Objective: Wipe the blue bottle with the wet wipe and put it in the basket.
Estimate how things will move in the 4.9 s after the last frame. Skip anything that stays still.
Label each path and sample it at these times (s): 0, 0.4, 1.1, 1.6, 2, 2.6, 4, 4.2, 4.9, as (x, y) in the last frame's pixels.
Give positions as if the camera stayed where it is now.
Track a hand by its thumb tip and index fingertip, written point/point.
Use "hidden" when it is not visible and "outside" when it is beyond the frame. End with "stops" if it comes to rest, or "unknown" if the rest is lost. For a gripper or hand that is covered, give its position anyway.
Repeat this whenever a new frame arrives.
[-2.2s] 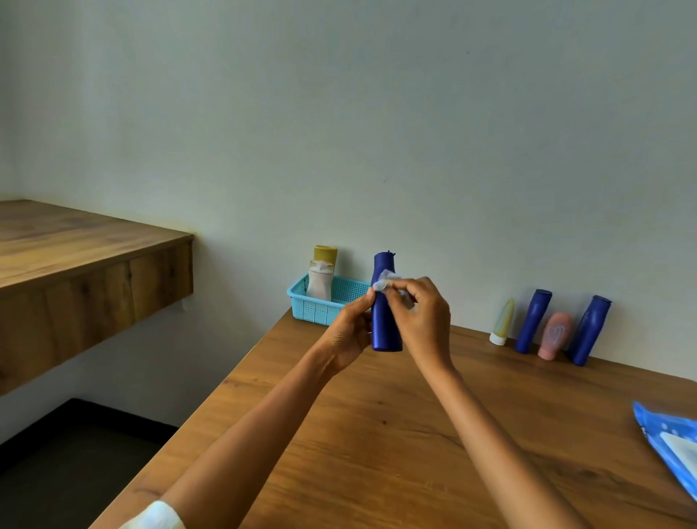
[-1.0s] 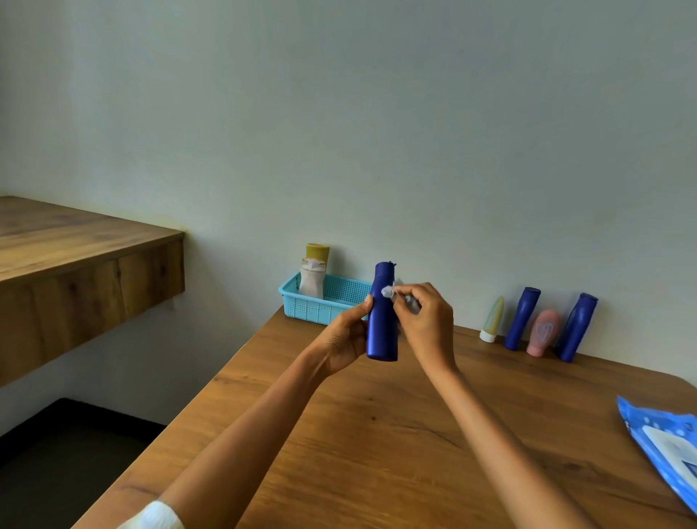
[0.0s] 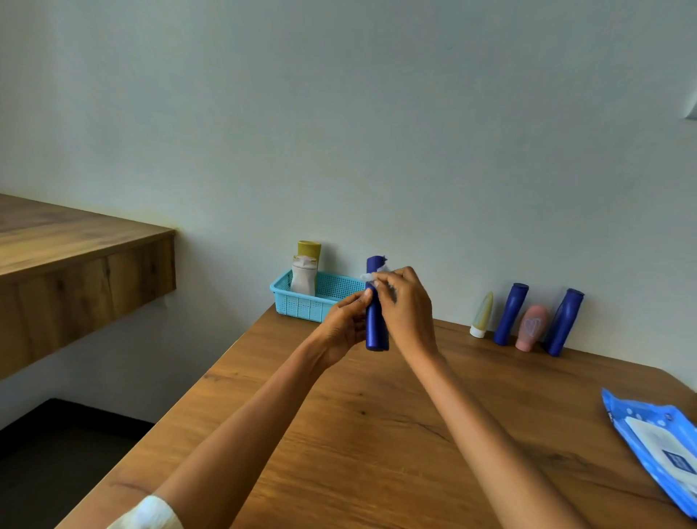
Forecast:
dark blue narrow-necked bottle: (377, 304) (359, 296) (364, 295) (378, 295) (371, 286) (370, 291) (387, 312) (382, 317) (373, 297)
white wet wipe: (376, 276) (369, 319) (375, 307) (406, 320) (384, 305) (379, 313) (384, 277) (378, 306) (373, 304)
left hand: (374, 293)/(383, 297) (353, 288)/(365, 301) (366, 283)/(371, 297) (373, 301)/(382, 303) (373, 290)/(385, 292) (372, 303)/(382, 300) (388, 312)/(398, 311) (383, 321)/(392, 316) (371, 306)/(385, 310)
right hand: (378, 280)/(375, 272) (369, 328)/(368, 312) (362, 322)/(373, 299) (403, 312)/(397, 307) (386, 315)/(388, 295) (381, 325)/(379, 310) (388, 284)/(383, 274) (377, 310)/(373, 297) (375, 316)/(373, 297)

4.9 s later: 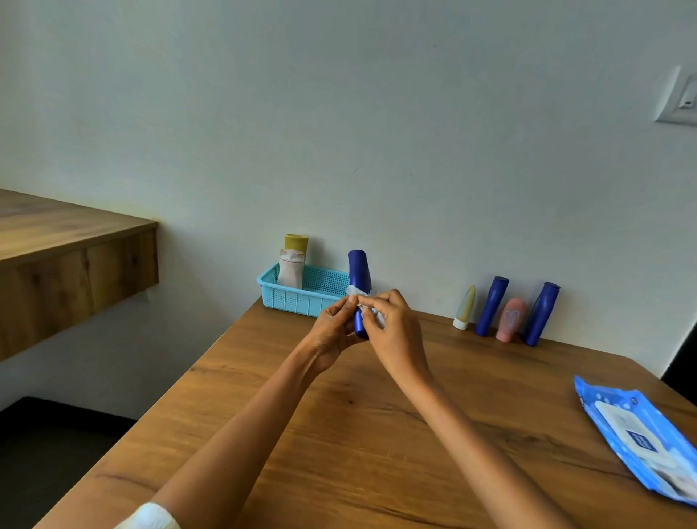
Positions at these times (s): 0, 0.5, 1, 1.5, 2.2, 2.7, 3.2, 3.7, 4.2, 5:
dark blue narrow-necked bottle: (360, 290) (365, 296) (344, 296) (359, 291) (376, 317) (375, 309) (355, 306) (364, 293) (359, 287) (350, 298)
white wet wipe: (360, 297) (364, 270) (355, 315) (362, 274) (374, 276) (380, 290) (366, 327) (370, 282) (361, 292) (353, 306)
left hand: (358, 298)/(371, 302) (365, 295)/(377, 301) (342, 299)/(354, 300) (361, 294)/(372, 291) (386, 316)/(375, 308) (366, 303)/(371, 306) (356, 312)/(353, 303) (357, 296)/(360, 281) (357, 288)/(366, 280) (351, 297)/(347, 286)
right hand: (362, 308)/(360, 290) (378, 276)/(369, 267) (364, 321)/(360, 312) (377, 285)/(370, 276) (390, 277)/(380, 269) (391, 296)/(386, 288) (381, 325)/(371, 321) (376, 281)/(376, 277) (363, 302)/(361, 287) (361, 321)/(355, 305)

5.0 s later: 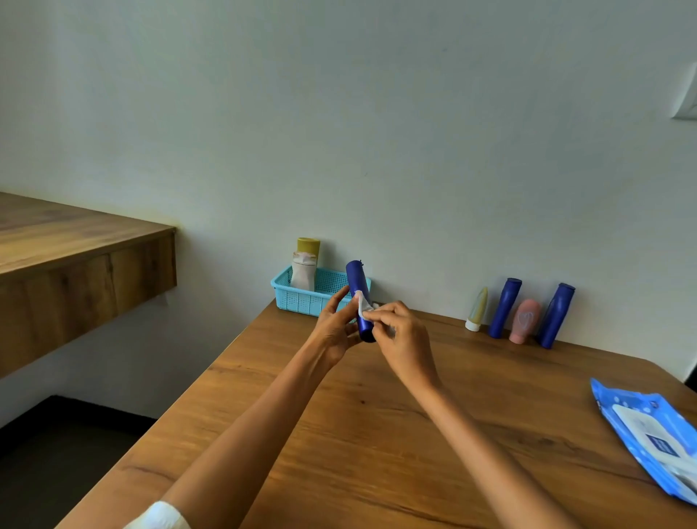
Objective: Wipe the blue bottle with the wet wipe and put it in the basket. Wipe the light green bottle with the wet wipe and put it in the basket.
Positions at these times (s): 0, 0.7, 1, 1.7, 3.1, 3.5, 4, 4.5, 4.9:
dark blue narrow-necked bottle: (362, 300) (379, 286) (371, 286) (359, 262) (333, 271) stops
white wet wipe: (365, 308) (397, 334) (390, 375) (392, 369) stops
left hand: (363, 298)/(358, 288) (393, 301)/(369, 267) (380, 295)/(361, 275) (346, 267)/(351, 253) (338, 253)/(342, 264) (384, 303)/(389, 295) (483, 327)/(467, 311) (478, 322)/(469, 300) (478, 322)/(465, 302)
right hand: (372, 322)/(366, 306) (400, 327)/(398, 321) (392, 362)/(389, 362) (359, 270)/(364, 269) (342, 273)/(353, 272) (408, 327)/(404, 328) (490, 328)/(493, 317) (483, 318)/(491, 305) (495, 313)/(499, 306)

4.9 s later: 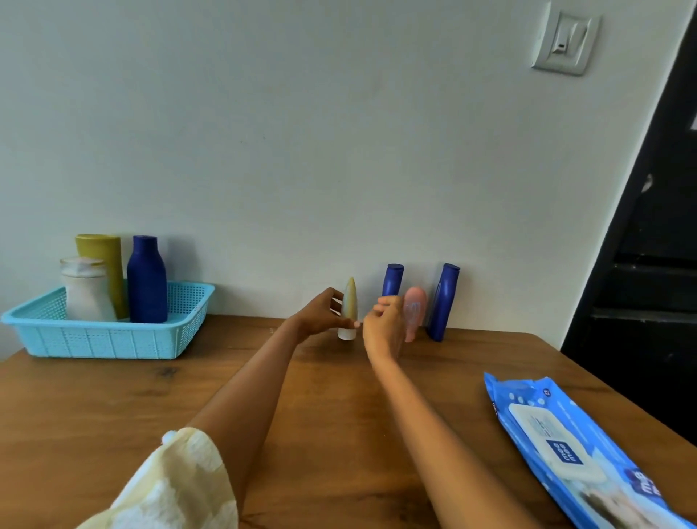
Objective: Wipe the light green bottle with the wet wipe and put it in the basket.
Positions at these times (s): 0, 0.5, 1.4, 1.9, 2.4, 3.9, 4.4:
white wet wipe: (168, 437) (168, 437) (168, 437) (168, 437) (174, 474) (63, 413) (115, 350)
light green bottle with white cap: (348, 309) (335, 299) (234, 328) (213, 350) (159, 349) (98, 346) (94, 357)
slim dark blue bottle: (391, 289) (386, 301) (250, 364) (202, 384) hidden hidden hidden
left hand: (358, 324)/(345, 300) (347, 315)/(330, 289) (248, 348)/(237, 316) (225, 372)/(217, 336) (154, 358)/(176, 345) (79, 366)/(141, 365) (59, 378)/(158, 359)
right hand: (376, 310)/(380, 300) (388, 271)/(408, 271) (271, 295)/(294, 295) (266, 300)/(303, 289) (157, 500)/(162, 446) (82, 395)/(104, 378) (145, 340)/(147, 317)

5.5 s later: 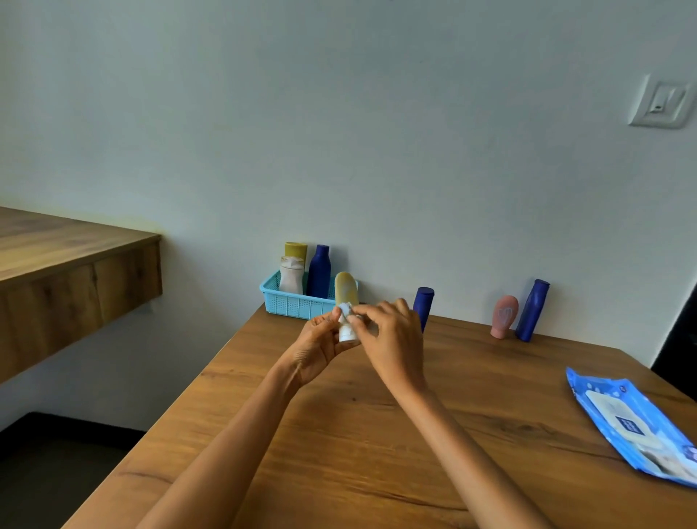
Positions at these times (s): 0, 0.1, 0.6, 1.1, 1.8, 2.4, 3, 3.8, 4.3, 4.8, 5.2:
white wet wipe: (346, 314) (354, 310) (364, 289) (372, 278) (355, 283) (353, 284) (360, 288) (357, 322) (355, 312) (361, 279) (373, 312)
light green bottle with white cap: (346, 305) (351, 310) (359, 312) (359, 313) (360, 313) (360, 309) (359, 313) (348, 307) (348, 309) (355, 306) (358, 318)
left hand: (348, 311)/(366, 312) (351, 316)/(368, 316) (360, 316)/(375, 317) (358, 318)/(373, 321) (363, 313)/(378, 317) (362, 311)/(378, 311) (358, 314)/(373, 316) (346, 306)/(361, 312) (347, 308)/(362, 313) (350, 303)/(368, 310) (363, 325)/(362, 318)
right hand: (351, 317)/(356, 307) (360, 312)/(365, 306) (368, 287)/(371, 286) (375, 280)/(379, 275) (364, 291)/(358, 280) (365, 290)/(355, 280) (372, 301)/(364, 283) (363, 320)/(358, 311) (357, 326)/(353, 311) (368, 297)/(360, 283) (377, 301)/(370, 303)

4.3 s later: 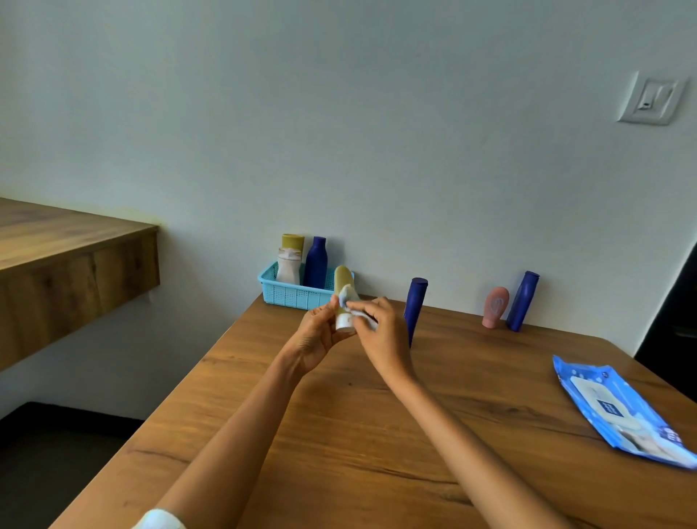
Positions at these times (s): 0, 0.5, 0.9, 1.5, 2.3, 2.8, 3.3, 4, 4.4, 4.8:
white wet wipe: (351, 301) (357, 269) (368, 302) (374, 287) (356, 296) (353, 291) (348, 278) (349, 276) (340, 322) (341, 273)
light green bottle with white cap: (344, 298) (351, 294) (354, 307) (356, 303) (354, 303) (355, 303) (359, 308) (359, 307) (330, 301) (345, 300)
left hand: (344, 296)/(358, 302) (346, 292)/(364, 298) (359, 313)/(358, 307) (342, 306)/(354, 308) (356, 310)/(355, 296) (351, 306)/(359, 294) (353, 307)/(365, 297) (349, 305)/(364, 299) (327, 305)/(337, 296) (337, 300)/(349, 293)
right hand: (353, 314)/(349, 300) (364, 286)/(356, 273) (372, 290)/(365, 292) (366, 285)/(369, 281) (366, 300)/(362, 291) (364, 292)/(360, 288) (360, 278)/(354, 275) (365, 277)/(358, 274) (346, 309)/(337, 305) (356, 286)/(346, 272)

